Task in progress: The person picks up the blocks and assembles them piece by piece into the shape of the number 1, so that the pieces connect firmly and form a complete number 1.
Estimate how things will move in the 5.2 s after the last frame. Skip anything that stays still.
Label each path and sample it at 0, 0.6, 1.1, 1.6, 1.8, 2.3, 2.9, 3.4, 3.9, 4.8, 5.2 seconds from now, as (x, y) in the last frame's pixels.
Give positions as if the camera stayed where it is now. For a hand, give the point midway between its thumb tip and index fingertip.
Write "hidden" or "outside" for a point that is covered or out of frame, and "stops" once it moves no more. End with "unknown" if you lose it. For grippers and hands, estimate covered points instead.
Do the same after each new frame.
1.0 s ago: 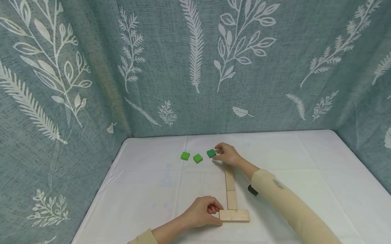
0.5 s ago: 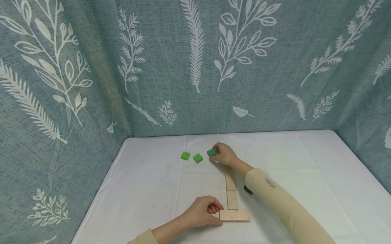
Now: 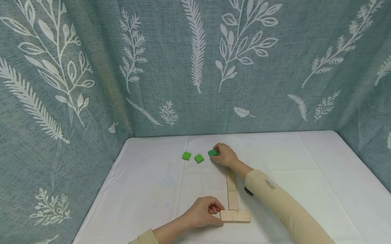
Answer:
dark green square block: (213, 153) (214, 154) (215, 156) (218, 155) (220, 156) (225, 158) (228, 161) stops
right hand: (204, 152) (205, 153) (207, 154) (210, 154) (212, 154) (217, 157) (220, 158) stops

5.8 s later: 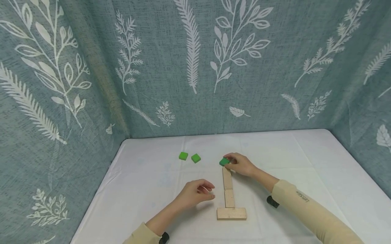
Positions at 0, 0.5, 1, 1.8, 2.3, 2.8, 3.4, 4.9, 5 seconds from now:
light green square block: (183, 156) (183, 156) (183, 156) (183, 155) (183, 156) (183, 156) (183, 156) (200, 160) (201, 160)
left hand: (206, 189) (194, 172) (184, 161) (176, 154) (176, 154) (176, 154) (177, 155) (192, 159) (194, 159)

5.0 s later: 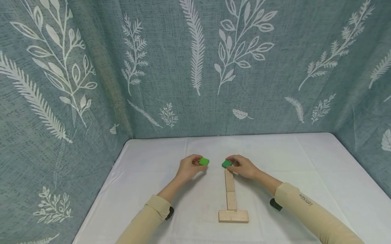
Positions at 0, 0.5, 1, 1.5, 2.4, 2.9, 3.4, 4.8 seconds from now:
light green square block: (204, 162) (213, 165) (216, 166) stops
left hand: (197, 160) (205, 163) (209, 165) (210, 166) (211, 165) (210, 165) (208, 163) (196, 154)

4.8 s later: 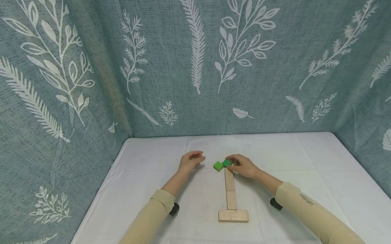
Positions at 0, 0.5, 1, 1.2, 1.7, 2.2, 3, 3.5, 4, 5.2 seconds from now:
light green square block: (198, 159) (198, 159) (198, 159) (198, 159) (198, 159) (198, 158) (201, 157) (202, 158) (205, 162) (213, 169)
left hand: (195, 154) (191, 153) (189, 154) (188, 155) (190, 157) (190, 158) (192, 156) (194, 157) (196, 161) (205, 168)

